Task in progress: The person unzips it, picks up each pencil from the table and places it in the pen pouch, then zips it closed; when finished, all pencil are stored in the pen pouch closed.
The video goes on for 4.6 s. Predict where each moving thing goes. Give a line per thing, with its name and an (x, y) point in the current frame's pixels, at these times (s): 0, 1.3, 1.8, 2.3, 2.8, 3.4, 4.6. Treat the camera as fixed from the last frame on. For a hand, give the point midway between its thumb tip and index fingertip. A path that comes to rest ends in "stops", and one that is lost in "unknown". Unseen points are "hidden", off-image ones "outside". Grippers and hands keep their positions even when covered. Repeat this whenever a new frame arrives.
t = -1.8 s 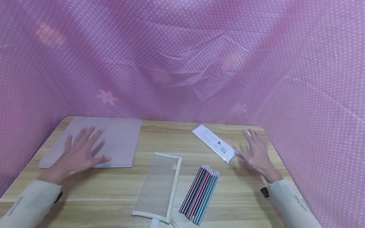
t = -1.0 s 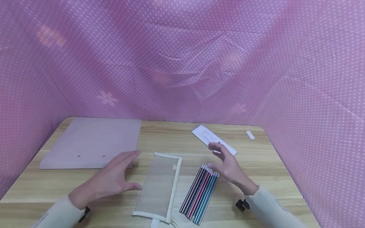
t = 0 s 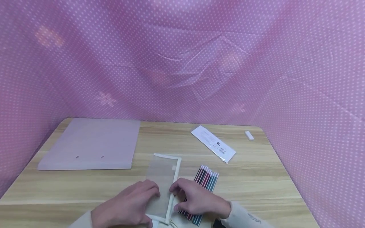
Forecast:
translucent mesh zipper pouch: (160, 186) (164, 176) (161, 163) (164, 152) (165, 148) (166, 151) (166, 152)
left hand: (153, 210) (152, 203) (153, 183) (157, 167) (165, 157) stops
right hand: (170, 199) (166, 200) (167, 185) (172, 162) (173, 153) (174, 154) (174, 156)

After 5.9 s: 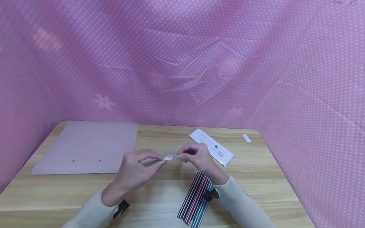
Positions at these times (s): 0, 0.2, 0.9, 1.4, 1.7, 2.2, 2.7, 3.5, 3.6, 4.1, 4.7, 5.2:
translucent mesh zipper pouch: (165, 156) (166, 157) (168, 155) (169, 154) (169, 154) (171, 156) (172, 156) (172, 156) (173, 155) (171, 151) (171, 154) (166, 168)
left hand: (162, 162) (162, 163) (161, 163) (160, 163) (160, 164) (161, 166) (162, 166) (159, 163) (158, 163) (160, 163) (174, 173) (173, 161)
right hand: (176, 154) (177, 154) (181, 149) (185, 146) (187, 145) (191, 143) (191, 142) (192, 140) (192, 138) (189, 138) (182, 146) (173, 157)

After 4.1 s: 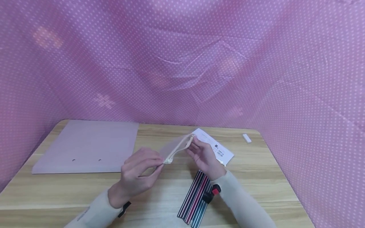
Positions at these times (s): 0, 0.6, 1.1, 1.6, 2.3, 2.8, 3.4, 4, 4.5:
translucent mesh zipper pouch: (171, 150) (172, 154) (167, 167) (165, 172) (166, 177) (165, 173) (162, 172) (159, 172) (156, 171)
left hand: (160, 162) (174, 172) (174, 160) (164, 158) (162, 157) (159, 157) (158, 157) (157, 154) (155, 155)
right hand: (189, 138) (183, 145) (174, 156) (174, 155) (181, 159) (181, 156) (178, 159) (179, 159) (183, 176)

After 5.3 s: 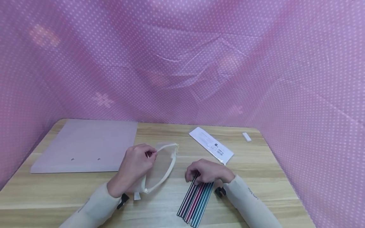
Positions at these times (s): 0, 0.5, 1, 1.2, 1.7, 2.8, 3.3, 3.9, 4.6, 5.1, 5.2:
black striped pencil: (188, 193) (188, 193) (188, 191) (188, 188) (185, 168) (171, 165) (164, 165) (161, 165) hidden hidden hidden
right hand: (189, 182) (189, 183) (189, 184) (189, 181) (188, 170) (167, 165) (160, 164) (159, 164) (161, 162) (168, 161) (171, 161)

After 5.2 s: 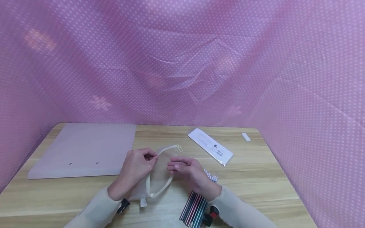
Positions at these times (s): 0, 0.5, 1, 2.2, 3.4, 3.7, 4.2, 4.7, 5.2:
red striped pencil: (190, 196) (190, 196) (190, 196) (190, 197) (187, 171) (184, 173) (173, 171) (162, 170) (157, 165)
right hand: (170, 163) (188, 159) (187, 183) (190, 192) (183, 170) (179, 172) (168, 165) (159, 162) (158, 164)

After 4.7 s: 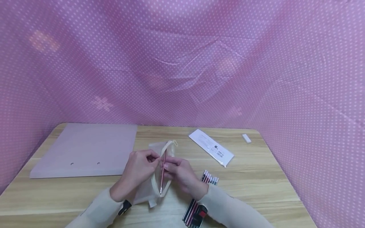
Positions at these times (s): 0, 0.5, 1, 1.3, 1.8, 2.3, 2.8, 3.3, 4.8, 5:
black striped pencil: (191, 202) (191, 202) (191, 202) (191, 202) (191, 202) (191, 202) (191, 202) (192, 196) (180, 178) (178, 176)
right hand: (161, 162) (159, 164) (159, 164) (162, 163) (178, 157) (183, 167) (190, 190) (194, 192) (178, 176) (175, 174)

